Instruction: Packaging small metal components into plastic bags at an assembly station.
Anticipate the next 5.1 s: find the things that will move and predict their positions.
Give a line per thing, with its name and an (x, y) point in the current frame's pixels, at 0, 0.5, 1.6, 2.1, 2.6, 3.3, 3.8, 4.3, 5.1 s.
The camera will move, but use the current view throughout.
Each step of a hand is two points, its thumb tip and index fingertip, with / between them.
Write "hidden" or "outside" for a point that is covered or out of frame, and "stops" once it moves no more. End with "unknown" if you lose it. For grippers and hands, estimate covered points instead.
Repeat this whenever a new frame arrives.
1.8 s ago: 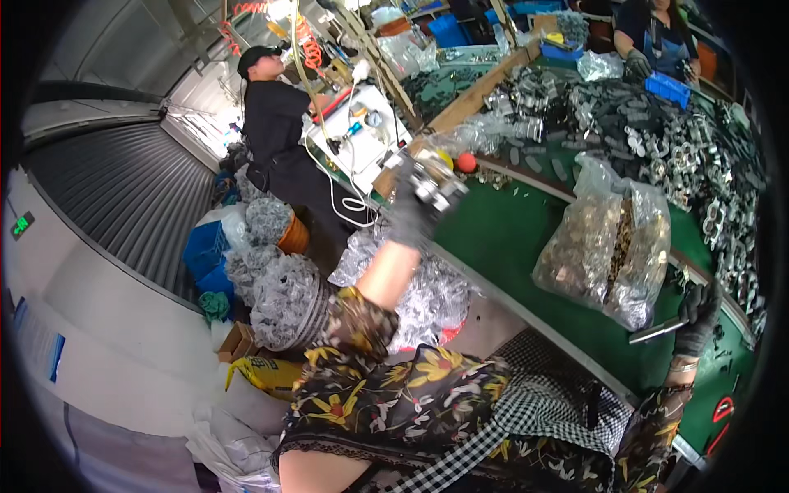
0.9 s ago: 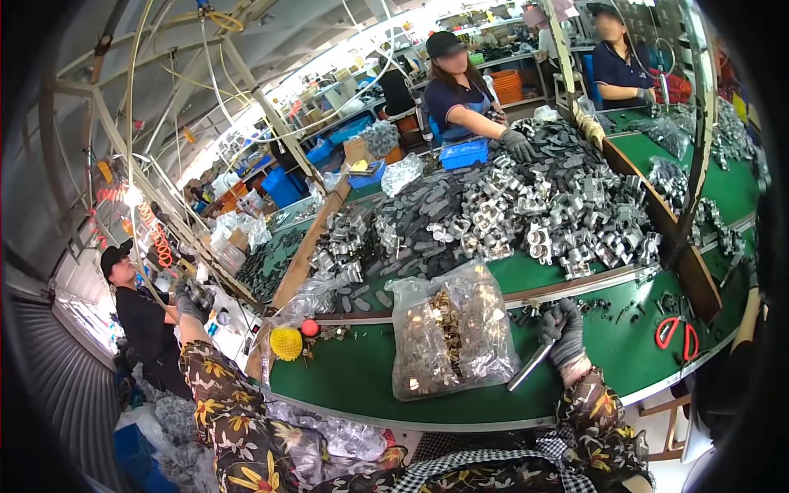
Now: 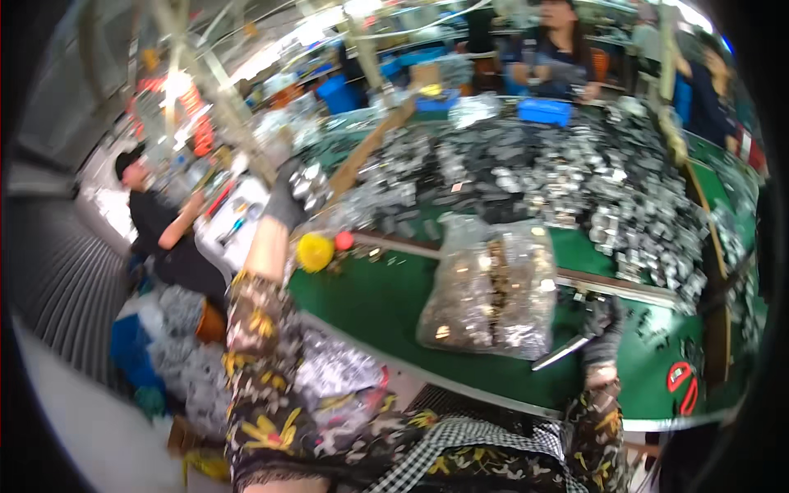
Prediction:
steel rod tool: (562, 351) (572, 343) (591, 347) (585, 349) (586, 345) (587, 346) (595, 349) (552, 398) hidden
silver caliper casting: (309, 186) (382, 198) (576, 212) hidden hidden hidden hidden hidden hidden
silver caliper casting: hidden hidden hidden hidden hidden (670, 230) (626, 281) (524, 348) (448, 350)
left hand: (293, 161)/(307, 169) (357, 170)/(380, 178) (587, 183)/(584, 192) (626, 167)/(604, 156) (688, 251)/(678, 217) (670, 235)/(667, 214) (632, 277)/(633, 266) (507, 311)/(529, 311) (436, 337)/(438, 352)
right hand: (617, 295)/(607, 311) (632, 284)/(621, 300) (637, 295)/(630, 304) (618, 297)/(612, 302) (618, 296)/(612, 308) (621, 292)/(616, 304) (646, 289)/(628, 300) (546, 347)/(540, 345) (507, 242)/(506, 236)

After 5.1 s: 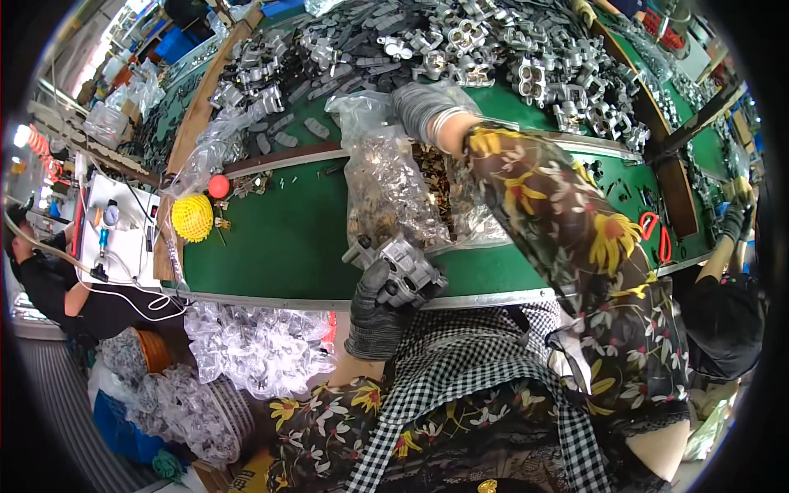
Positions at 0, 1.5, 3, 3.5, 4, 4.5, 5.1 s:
steel rod tool: hidden (552, 270) (456, 261) (441, 273) (425, 288) (480, 288) (518, 253)
silver caliper casting: (401, 271) (422, 257) (432, 307) (425, 317) (420, 325) (416, 304) (419, 306)
small brass clip: hidden (487, 201) (443, 305) (436, 318) (428, 330) (416, 294) (423, 266)
left hand: (378, 261)/(388, 278) (407, 242)/(421, 232) (410, 259)/(445, 271) (407, 271)/(432, 280) (410, 285)/(427, 288) (375, 289)/(411, 283) (373, 298)/(409, 292)
right hand: (414, 112)/(410, 106) (517, 218)/(509, 203) (451, 285)/(450, 274) (444, 288)/(443, 281) (423, 296)/(412, 292) (450, 274)/(431, 248) (388, 320)/(373, 306)

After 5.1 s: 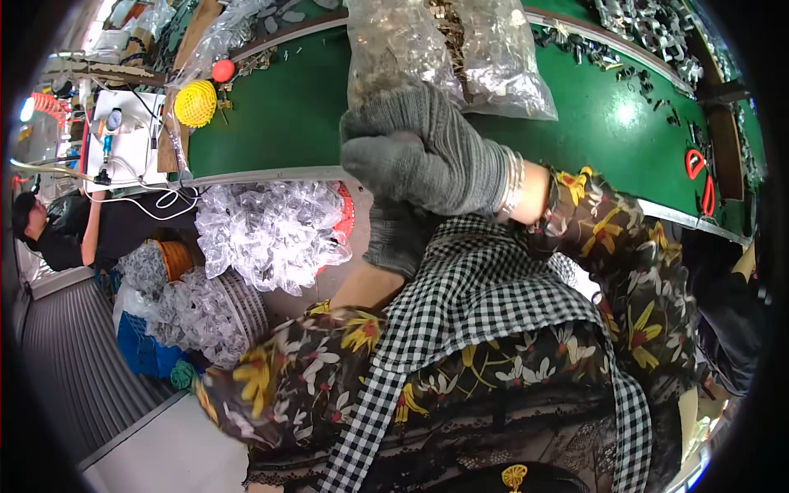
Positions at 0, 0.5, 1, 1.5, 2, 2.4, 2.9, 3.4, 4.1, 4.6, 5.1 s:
steel rod tool: (546, 102) (575, 103) (592, 104) (570, 101) (567, 104) (546, 106) (558, 103) (583, 103) hidden hidden hidden
silver caliper casting: (425, 178) (429, 180) (443, 33) hidden hidden hidden hidden hidden hidden hidden hidden
silver caliper casting: hidden hidden hidden hidden hidden (673, 33) (683, 24) outside (433, 162) (420, 162) (425, 154)
small brass clip: (430, 125) (439, 78) (449, 22) hidden hidden hidden hidden hidden hidden hidden hidden
left hand: (369, 162)/(415, 163) (369, 156)/(415, 158) outside unknown
right hand: (354, 152)/(344, 142) (380, 133)/(354, 84) (592, 17)/(588, 27) (585, 26)/(575, 39) (574, 27)/(560, 34) (566, 40)/(558, 40) (566, 30)/(560, 36) (601, 17)/(590, 41) (456, 2)/outside (447, 11)/(448, 1) outside

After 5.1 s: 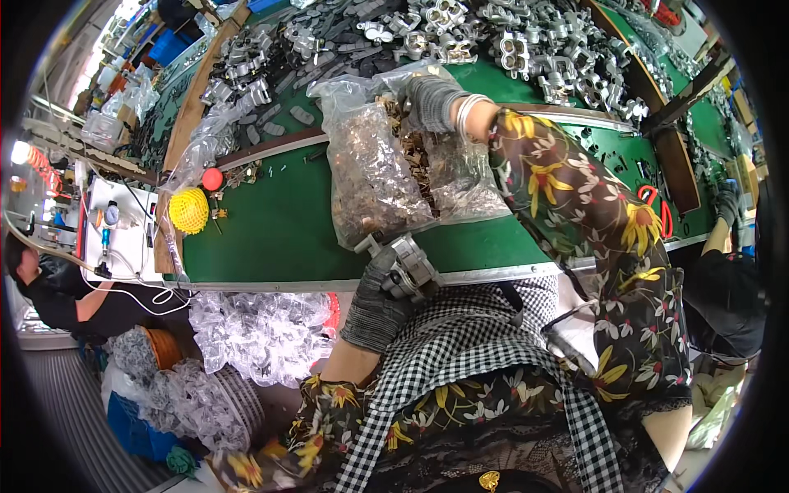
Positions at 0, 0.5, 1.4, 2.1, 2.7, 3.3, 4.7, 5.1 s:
steel rod tool: hidden (572, 235) hidden hidden (473, 251) (441, 243) (428, 269) (438, 214)
silver caliper casting: (404, 266) (415, 273) (434, 275) (435, 276) (438, 281) (412, 291) (411, 297) (397, 285)
small brass clip: hidden (521, 166) (523, 176) (558, 172) (456, 287) (423, 293) (418, 303) (404, 282)
left hand: (384, 250)/(403, 251) (391, 250)/(410, 248) (418, 255)/(433, 255) (415, 253)/(433, 256) (437, 248)/(455, 251) (399, 238)/(423, 243) (410, 249)/(421, 250) (382, 254)/(408, 258)
right hand: (409, 110)/(408, 105) (531, 176)/(532, 180) (533, 179)/(536, 176) (559, 176)/(573, 175) (454, 259)/(440, 237) (427, 270)/(420, 248) (424, 275)/(414, 250) (417, 240)/(425, 217)

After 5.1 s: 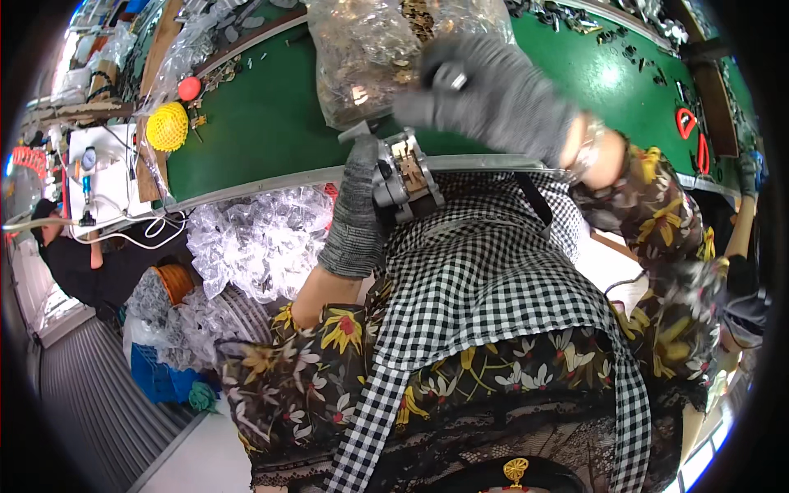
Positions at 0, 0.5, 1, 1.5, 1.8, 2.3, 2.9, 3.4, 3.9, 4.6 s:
steel rod tool: (454, 79) (503, 117) (560, 105) (599, 100) (616, 99) (587, 91) (590, 89) (591, 83) (575, 82) (584, 84)
silver caliper casting: (402, 175) (420, 180) (421, 193) (413, 186) (467, 123) hidden hidden hidden hidden hidden
small brass clip: (411, 170) (422, 171) (435, 154) (453, 131) (468, 113) hidden hidden hidden hidden hidden
left hand: (380, 133)/(416, 142) (372, 158)/(416, 152) (372, 159)/(415, 157) (378, 152)/(422, 154) (402, 90)/(458, 89) unknown
right hand: (425, 109)/(436, 84) (508, 30)/(486, 77) (364, 165)/(337, 140) (465, 113)/(423, 91) outside/(597, 21) (595, 13)/(592, 25) (595, 22)/(591, 34) (586, 16)/(579, 27) (584, 9)/(577, 16) (587, 11)/(577, 17)

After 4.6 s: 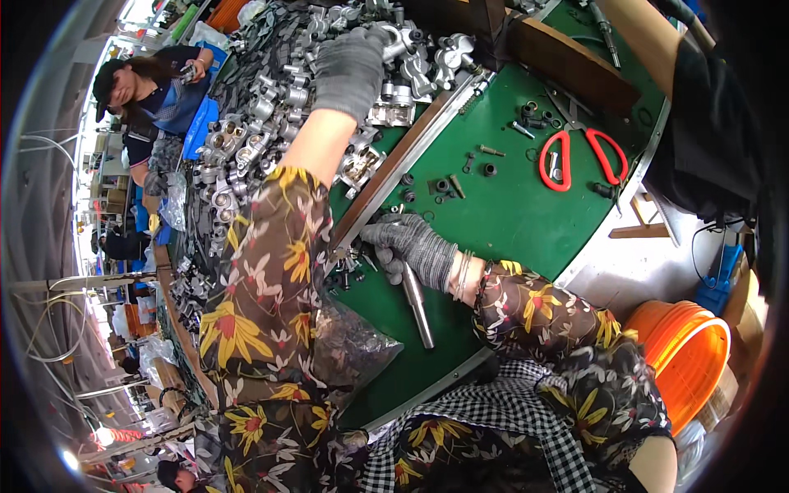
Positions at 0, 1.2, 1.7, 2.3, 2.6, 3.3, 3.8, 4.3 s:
steel rod tool: (417, 304) (340, 401) (341, 353) (344, 299) (353, 305) hidden hidden hidden
silver caliper casting: (385, 47) (376, 424) (365, 422) (371, 411) (374, 407) (377, 405) stops
clear plastic bag of brass clips: (350, 348) (350, 348) (350, 348) (313, 342) (313, 343) (322, 325) stops
left hand: (384, 64)/(379, 41) (344, 414)/(369, 392) (340, 425)/(353, 407) (342, 408)/(362, 391) (342, 405)/(363, 387) (347, 403)/(373, 381) (350, 399)/(371, 381) (350, 395)/(374, 377)
right hand: (372, 228)/(374, 240) (341, 409)/(340, 405) (282, 292)/(270, 286) (274, 302)/(281, 292) (291, 328)/(286, 319) (335, 306)/(337, 299) (331, 311)/(326, 297) (331, 311)/(330, 303)

